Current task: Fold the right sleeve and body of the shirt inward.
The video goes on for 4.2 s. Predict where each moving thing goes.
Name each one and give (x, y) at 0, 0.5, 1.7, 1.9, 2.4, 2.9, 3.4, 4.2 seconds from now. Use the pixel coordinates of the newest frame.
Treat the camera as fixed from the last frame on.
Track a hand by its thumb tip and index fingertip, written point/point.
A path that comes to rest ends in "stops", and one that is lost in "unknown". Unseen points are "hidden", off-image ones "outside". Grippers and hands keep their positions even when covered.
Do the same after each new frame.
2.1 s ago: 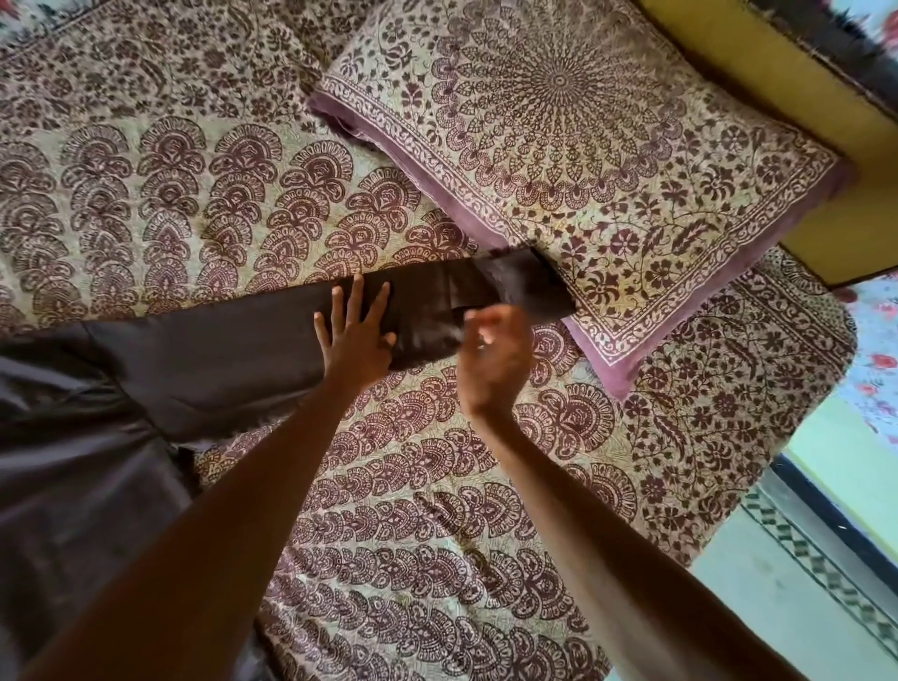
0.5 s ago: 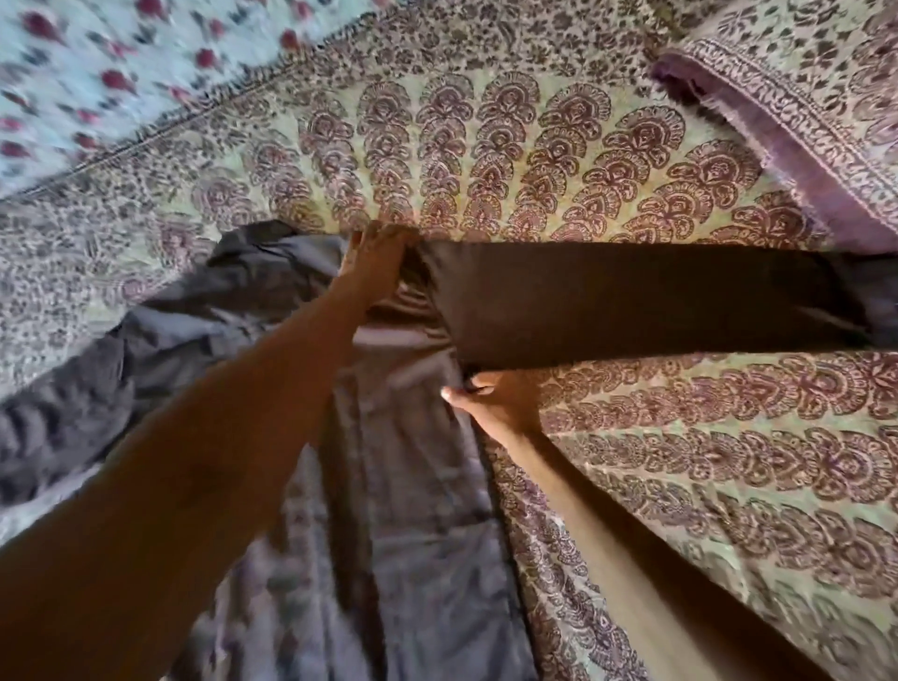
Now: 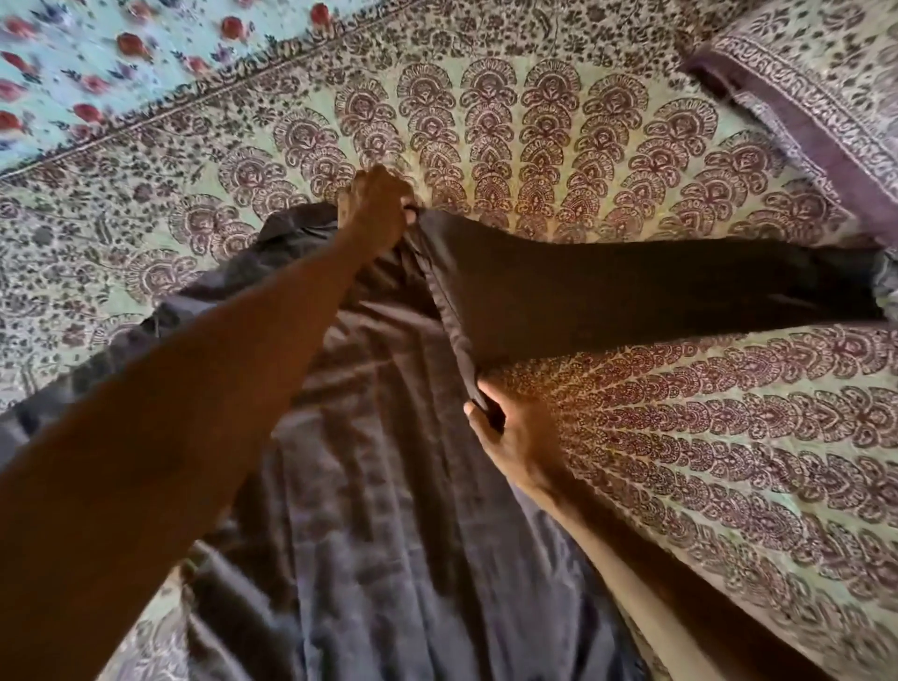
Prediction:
dark brown long-sleeved shirt: (379, 470) (330, 470) (297, 505) (306, 520) (313, 526) (317, 539) (312, 546) (307, 400)
right hand: (470, 398)/(475, 378) (342, 448)/(355, 402) outside outside outside outside outside (705, 343)/(719, 308)

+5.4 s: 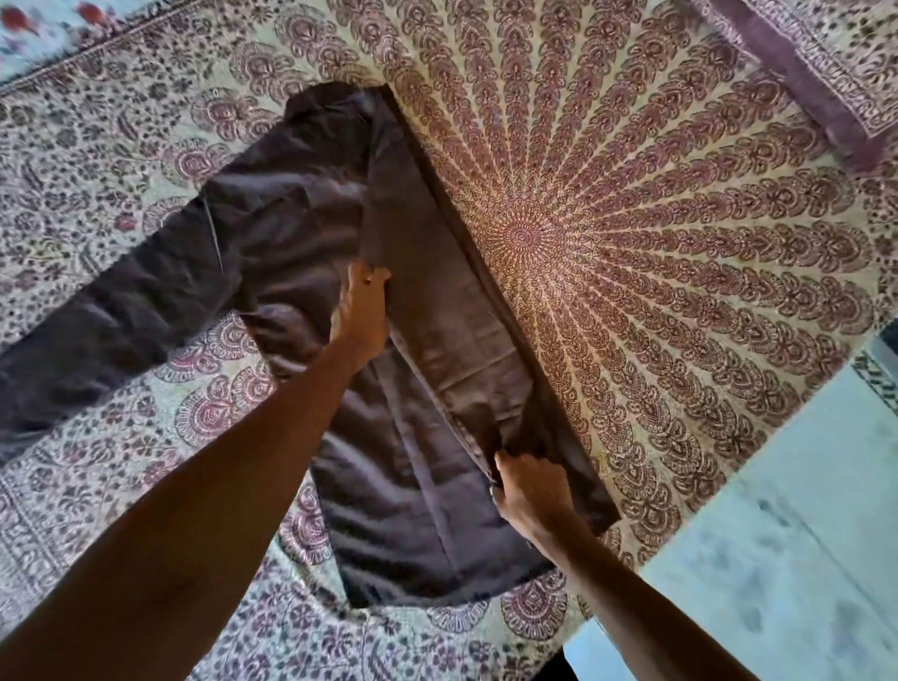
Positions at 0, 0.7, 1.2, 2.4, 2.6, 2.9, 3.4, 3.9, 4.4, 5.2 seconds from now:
dark brown long-sleeved shirt: (400, 358) (371, 315) (379, 314) (408, 335) (404, 319) (397, 310) (386, 303) (398, 322) (385, 333) (394, 321)
left hand: (380, 316)/(386, 277) (456, 357)/(443, 306) (468, 361)/(455, 304) (423, 222)/(410, 179) (414, 182)/(401, 146) (401, 154)/(404, 112) (389, 138)/(382, 101) (394, 192)/(384, 160) (347, 262)/(335, 234) (199, 219)/(166, 199)
right hand: (489, 479)/(498, 459) (556, 457)/(573, 459) (579, 466)/(589, 455) (466, 286)/(459, 227) (468, 271)/(445, 217) (427, 236)/(424, 194) (408, 237)/(423, 199) (420, 233)/(429, 201) (415, 277)/(417, 252) (250, 352)/(265, 352)

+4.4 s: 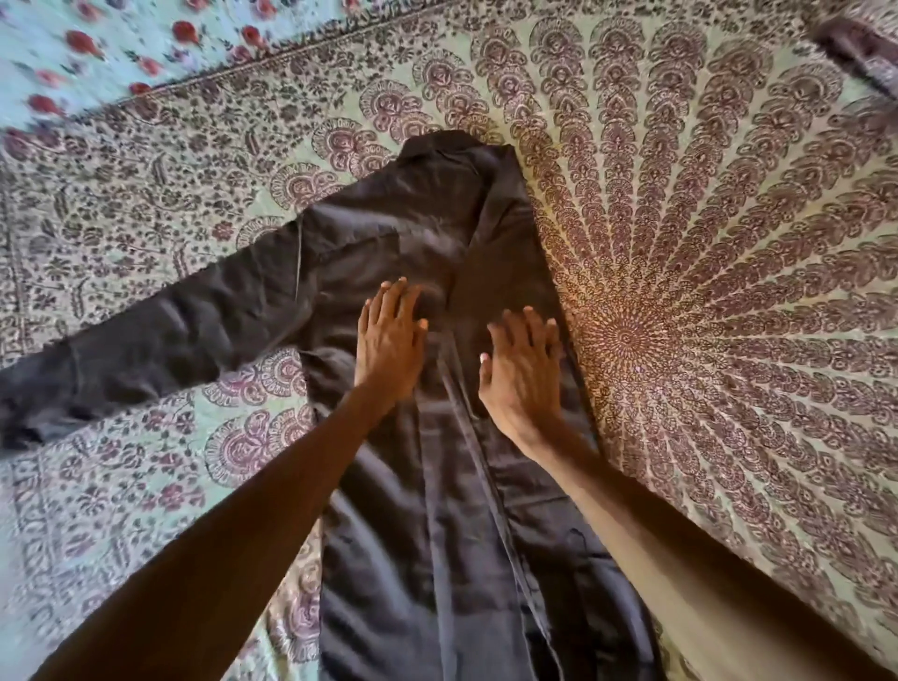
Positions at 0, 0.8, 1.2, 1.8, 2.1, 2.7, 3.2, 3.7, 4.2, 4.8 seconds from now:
dark brown long-sleeved shirt: (438, 407) (433, 394) (453, 376) (463, 394) (468, 396) (473, 405) (488, 440) (490, 469) (497, 470) (496, 450)
left hand: (417, 325)/(412, 290) (283, 244)/(259, 218) (326, 181)/(319, 195) (415, 194)/(418, 189) (427, 219)/(395, 185) (431, 439)/(429, 456) outside/(461, 628) outside outside outside
right hand: (487, 360)/(497, 331) (290, 401)/(306, 401) (368, 388)/(379, 397) (484, 381)/(480, 386) (491, 386)/(486, 389) (467, 451)/(488, 441) (470, 551)/(472, 542) (486, 601)/(495, 590) (517, 657)/(529, 648) outside

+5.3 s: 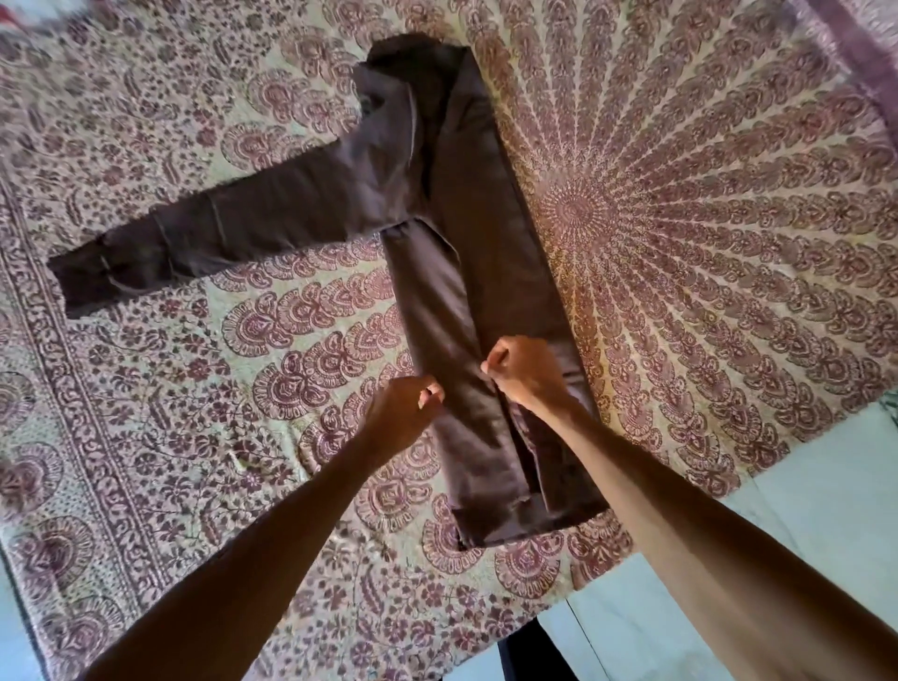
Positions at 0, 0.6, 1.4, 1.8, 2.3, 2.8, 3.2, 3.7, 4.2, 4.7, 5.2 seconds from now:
dark brown long-sleeved shirt: (470, 288) (464, 244) (453, 261) (479, 275) (475, 280) (464, 275) (464, 269) (458, 275) (438, 225) (437, 214) (439, 216)
left hand: (440, 394)/(435, 391) (240, 221)/(200, 171) (419, 240)/(399, 236) (429, 227)/(434, 229) (445, 325)/(450, 325) (434, 377)/(437, 376) (449, 436)/(439, 429) (407, 316)/(395, 288) (375, 84)/(340, 69) (340, 89)/(351, 80) (337, 71)/(337, 50)
right hand: (482, 364)/(489, 372) (300, 229)/(307, 238) (395, 276)/(388, 288) (476, 345)/(476, 317) (488, 390)/(495, 379) (480, 441)/(506, 432) (504, 468)/(519, 455) (477, 309)/(477, 310) (439, 150)/(430, 141) (432, 140)/(441, 151) (436, 138)/(450, 144)

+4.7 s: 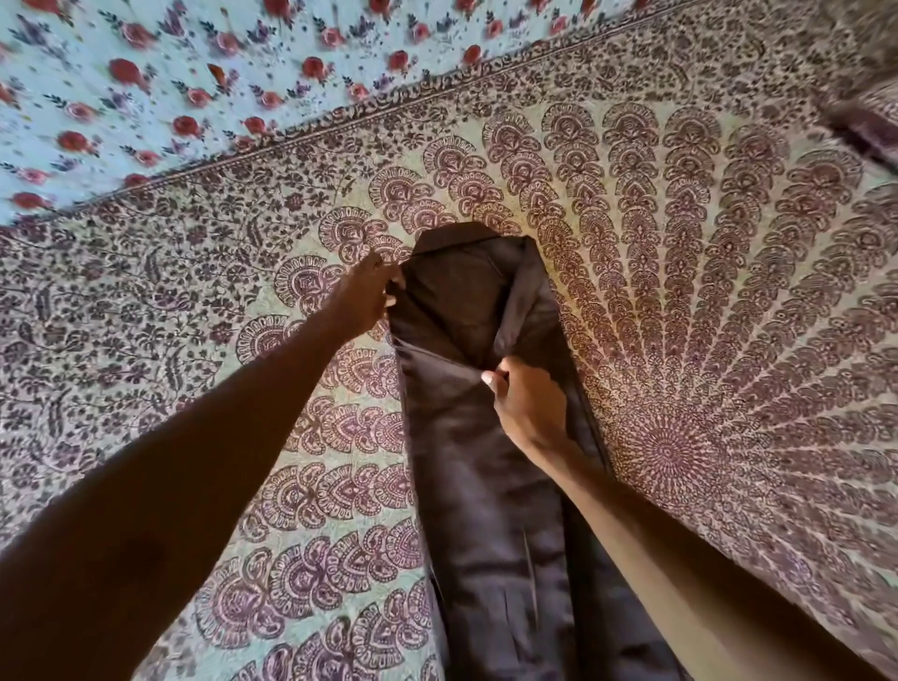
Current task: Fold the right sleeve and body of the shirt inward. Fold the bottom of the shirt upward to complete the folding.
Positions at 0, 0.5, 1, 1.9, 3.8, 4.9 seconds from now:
dark brown long-sleeved shirt: (491, 456) (493, 461) (497, 458) (510, 462) (546, 597) (499, 430)
left hand: (383, 296)/(397, 285) (382, 279)/(384, 256) (428, 352)/(416, 314) (410, 384)/(398, 383) outside (420, 501)/(423, 511)
right hand: (490, 369)/(499, 378) (495, 364)/(511, 369) (510, 373)/(519, 367) (572, 362)/(572, 363) outside (613, 467)/(616, 473)

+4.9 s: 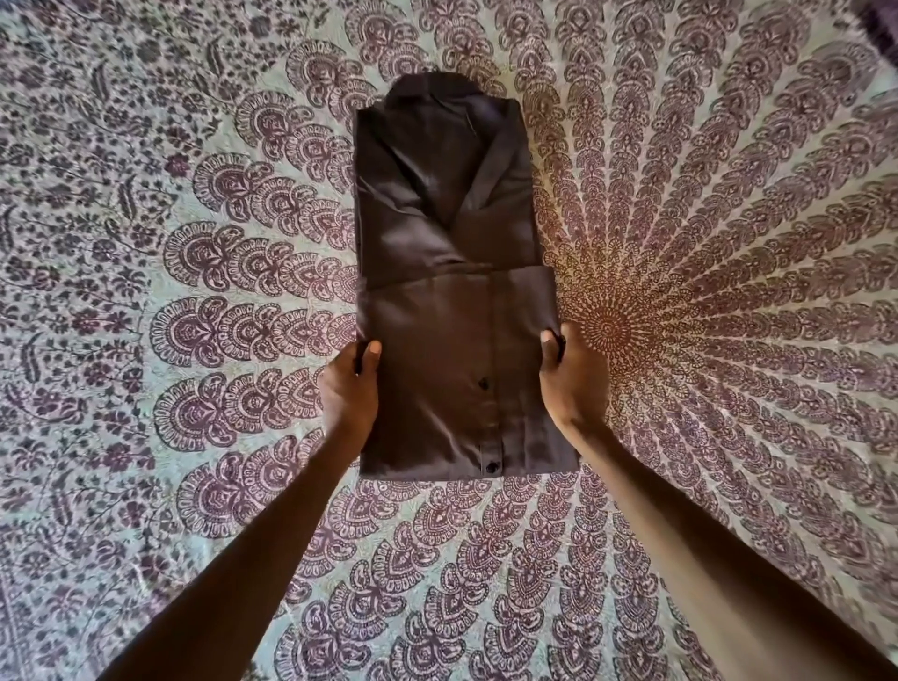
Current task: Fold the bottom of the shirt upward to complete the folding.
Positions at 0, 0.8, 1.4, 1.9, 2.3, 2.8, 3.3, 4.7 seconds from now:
dark brown long-sleeved shirt: (452, 288) (452, 288) (457, 295) (450, 187) (445, 177) (426, 167) (435, 172) (445, 190)
left hand: (369, 343)/(372, 357) (404, 396)/(391, 357) (352, 377)/(378, 368) (357, 218)/(364, 230) (367, 202)/(357, 207) (347, 199)/(345, 201) (357, 199)/(346, 210) (384, 177)/(368, 191)
right hand: (553, 332)/(557, 340) (522, 354)/(523, 312) (572, 367)/(549, 363) (544, 209)/(545, 238) (530, 171)/(531, 191) (523, 147)/(525, 133) (530, 170)/(541, 176) (502, 178)/(500, 175)

